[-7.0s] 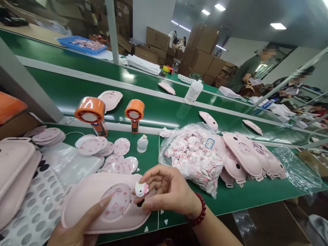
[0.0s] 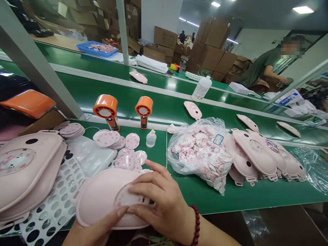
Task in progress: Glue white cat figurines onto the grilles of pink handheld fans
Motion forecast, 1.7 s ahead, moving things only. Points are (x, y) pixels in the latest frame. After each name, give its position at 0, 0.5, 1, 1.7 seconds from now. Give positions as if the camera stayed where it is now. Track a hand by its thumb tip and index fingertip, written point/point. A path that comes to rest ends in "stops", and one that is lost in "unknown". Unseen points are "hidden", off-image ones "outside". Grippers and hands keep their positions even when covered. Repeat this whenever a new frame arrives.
pink oval plastic shell: (117, 198) (120, 192) (121, 188) (122, 184)
white cat figurine: (143, 200) (135, 190) (133, 188) (130, 187)
right hand: (130, 207)/(130, 197) (135, 194)/(134, 185) (148, 214)/(172, 215) (141, 178)/(145, 162)

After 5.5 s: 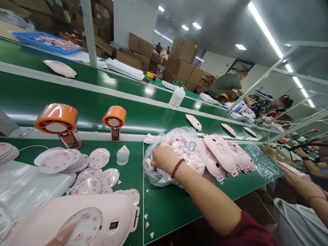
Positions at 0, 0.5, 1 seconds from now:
right hand: (152, 160)/(153, 152) (156, 158)/(158, 155) outside

